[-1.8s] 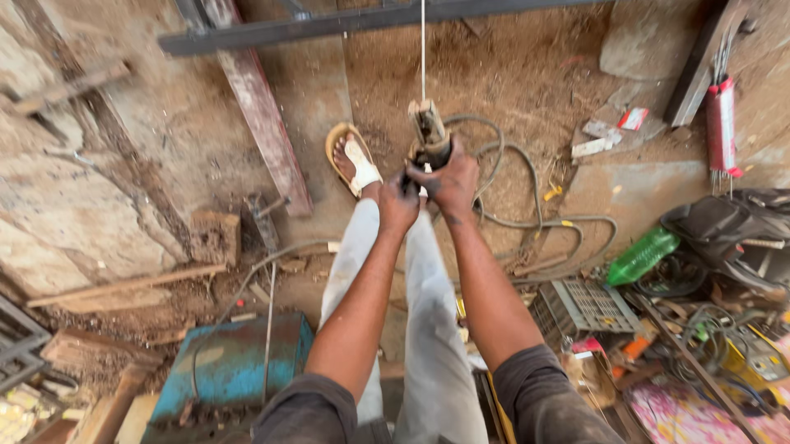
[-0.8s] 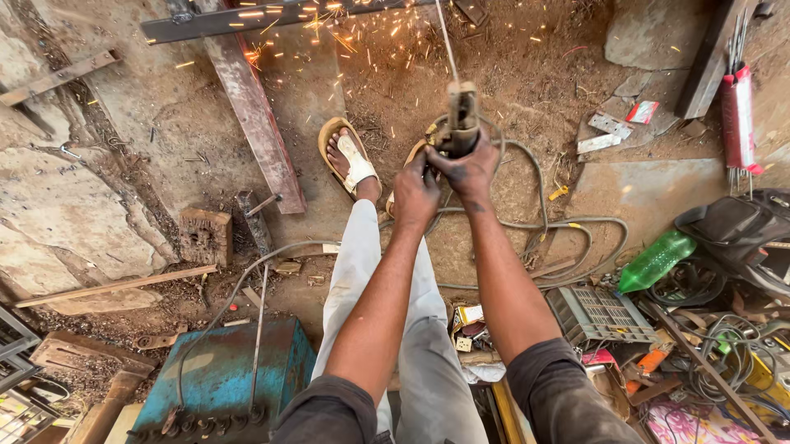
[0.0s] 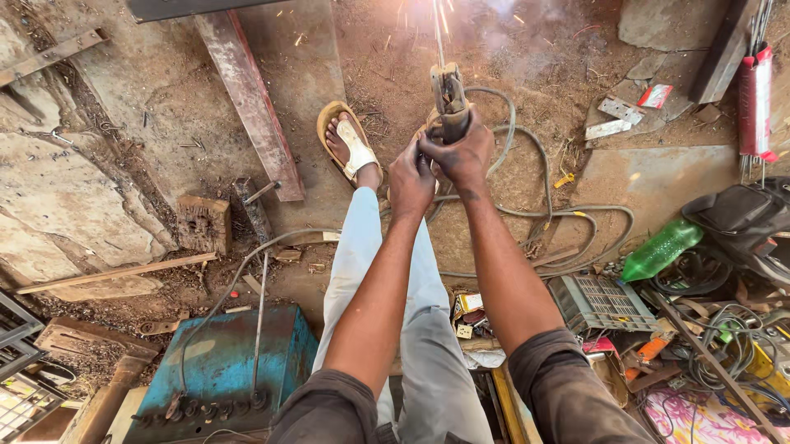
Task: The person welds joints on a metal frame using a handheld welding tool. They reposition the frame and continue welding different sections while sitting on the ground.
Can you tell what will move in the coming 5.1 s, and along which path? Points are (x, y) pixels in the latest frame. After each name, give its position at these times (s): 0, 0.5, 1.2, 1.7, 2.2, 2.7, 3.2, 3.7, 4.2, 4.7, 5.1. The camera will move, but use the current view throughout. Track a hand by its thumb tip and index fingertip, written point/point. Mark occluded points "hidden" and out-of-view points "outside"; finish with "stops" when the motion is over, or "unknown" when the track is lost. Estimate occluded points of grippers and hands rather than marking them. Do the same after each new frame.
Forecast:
welding electrode holder with rod: (451, 104) (451, 108) (449, 108) (450, 114) (438, 112) (438, 115) (437, 113) (442, 114) (440, 114) (439, 114) (478, 114)
left hand: (424, 149)/(424, 137) (423, 154)/(423, 140) (421, 157)/(420, 142) (421, 161)/(419, 148) (409, 160)/(408, 143) (411, 159)/(412, 145) (413, 159)/(412, 144) (413, 161)/(412, 147) (413, 159)/(411, 144) (414, 160)/(412, 143) (431, 160)/(424, 139)
right hand: (420, 136)/(450, 113) (422, 136)/(452, 115) (419, 138)/(445, 119) (416, 141)/(446, 121) (407, 141)/(435, 122) (409, 141)/(438, 119) (409, 143)/(438, 117) (412, 143)/(439, 118) (411, 144)/(439, 117) (411, 143)/(440, 116) (451, 122)/(467, 113)

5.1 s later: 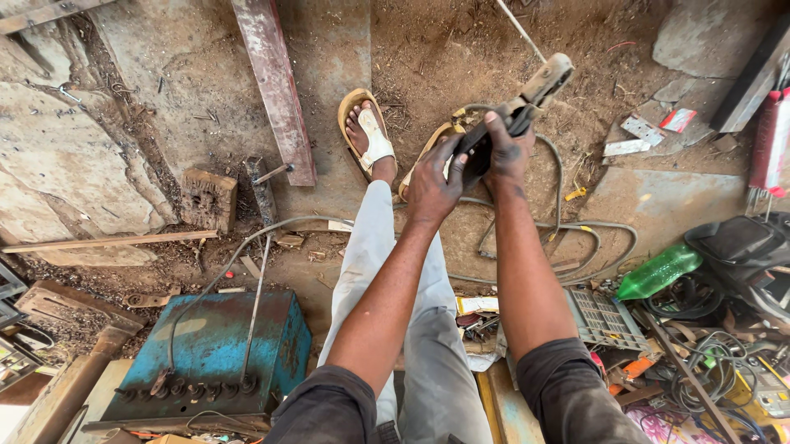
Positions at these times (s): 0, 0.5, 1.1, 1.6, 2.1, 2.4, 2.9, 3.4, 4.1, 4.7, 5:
welding electrode holder with rod: (516, 113) (467, 112) (468, 113) (470, 113) stops
left hand: (462, 156)/(457, 134) (450, 165)/(446, 153) (450, 165)/(444, 152) (452, 165)/(444, 148) (453, 165)/(447, 147) (451, 167)/(444, 146) (450, 166)/(441, 151) (451, 165)/(443, 146) (453, 165)/(444, 153) stops
right hand: (488, 119)/(504, 112) (442, 140)/(473, 122) (445, 140)/(476, 122) (444, 142)/(476, 126) (444, 141)/(474, 125) (444, 140)/(476, 121) (441, 139)/(473, 118) (443, 139)/(476, 120) (444, 140)/(475, 120) (444, 141)/(477, 123) (446, 142)/(477, 127)

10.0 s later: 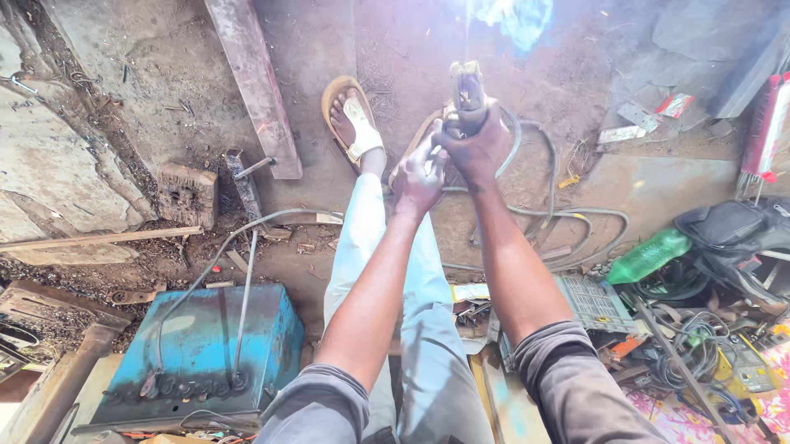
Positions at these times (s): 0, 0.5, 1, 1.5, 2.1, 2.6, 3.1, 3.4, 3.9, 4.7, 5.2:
welding electrode holder with rod: (468, 100) (465, 97) (464, 103) (463, 100) (461, 106) (402, 92) outside outside outside outside outside
left hand: (446, 152)/(435, 133) (444, 149)/(433, 134) (442, 152)/(431, 133) (442, 153)/(430, 131) (248, 151)/(209, 126) outside outside outside outside outside outside
right hand: (436, 125)/(470, 104) (434, 122)/(468, 104) (433, 126)/(468, 108) (431, 124)/(467, 108) (424, 134)/(464, 110) (354, 130)/(410, 110) outside outside outside outside outside

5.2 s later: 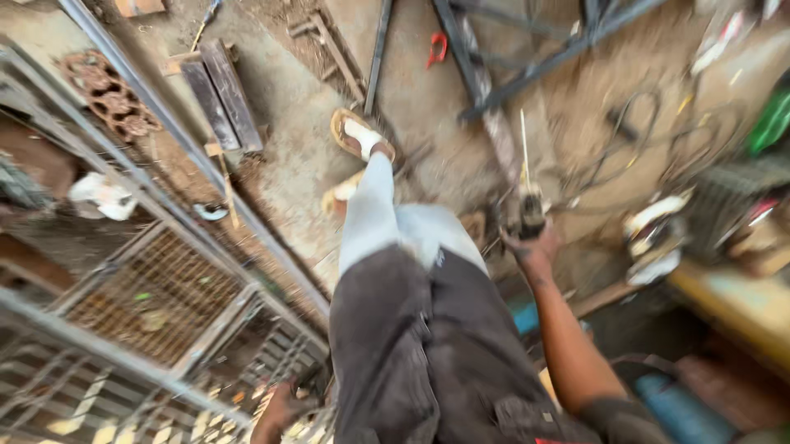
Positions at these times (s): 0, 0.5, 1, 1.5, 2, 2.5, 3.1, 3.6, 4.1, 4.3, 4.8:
welding electrode holder with rod: (530, 213) (540, 244) (523, 229) (506, 133) (463, 78) (533, 61) (515, 54) (521, 47) stops
left hand: (314, 380)/(312, 346) (326, 337)/(318, 286) (314, 283)/(310, 240) (242, 190)/(231, 169) (398, 75)/(400, 56) (442, 84)/(442, 59) (504, 78)/(496, 36) (508, 77)/(502, 37) stops
right hand: (500, 229)/(531, 212) (510, 255)/(538, 253) (493, 239)/(516, 238) (478, 151)/(508, 144) (443, 99)/(487, 76) (514, 57)/(532, 55) (507, 43)/(511, 46) (509, 40)/(513, 39) (507, 41)/(506, 44) stops

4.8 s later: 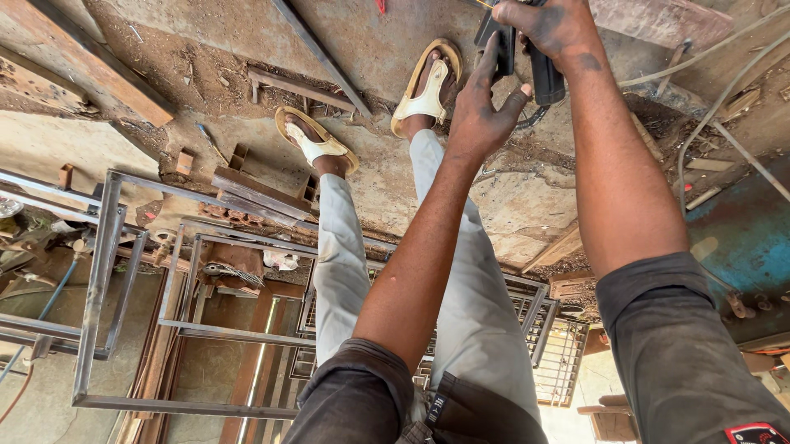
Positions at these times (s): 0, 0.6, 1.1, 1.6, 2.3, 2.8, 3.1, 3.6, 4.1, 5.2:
welding electrode holder with rod: (531, 19) (531, 17) (530, 18) (531, 17) (523, 29) (323, 142) (287, 149) (249, 100) (281, 58) (286, 40)
left hand: (530, 90)/(491, 33) (531, 89)/(491, 33) (529, 89)/(489, 35) (529, 90)/(489, 36) (504, 108)/(469, 55) (326, 178)/(322, 156) (288, 188)/(290, 167) (258, 124)/(266, 113) (272, 87)/(277, 71) (267, 66)/(264, 50)
right hand: (500, 16)/(507, 7) (501, 19)/(506, 8) (500, 19)/(510, 6) (500, 18)/(509, 6) (480, 44)/outside (309, 179)/(331, 140) (269, 188)/(292, 152) (237, 135)/(245, 95) (268, 95)/(282, 66) (256, 72)/(267, 53)

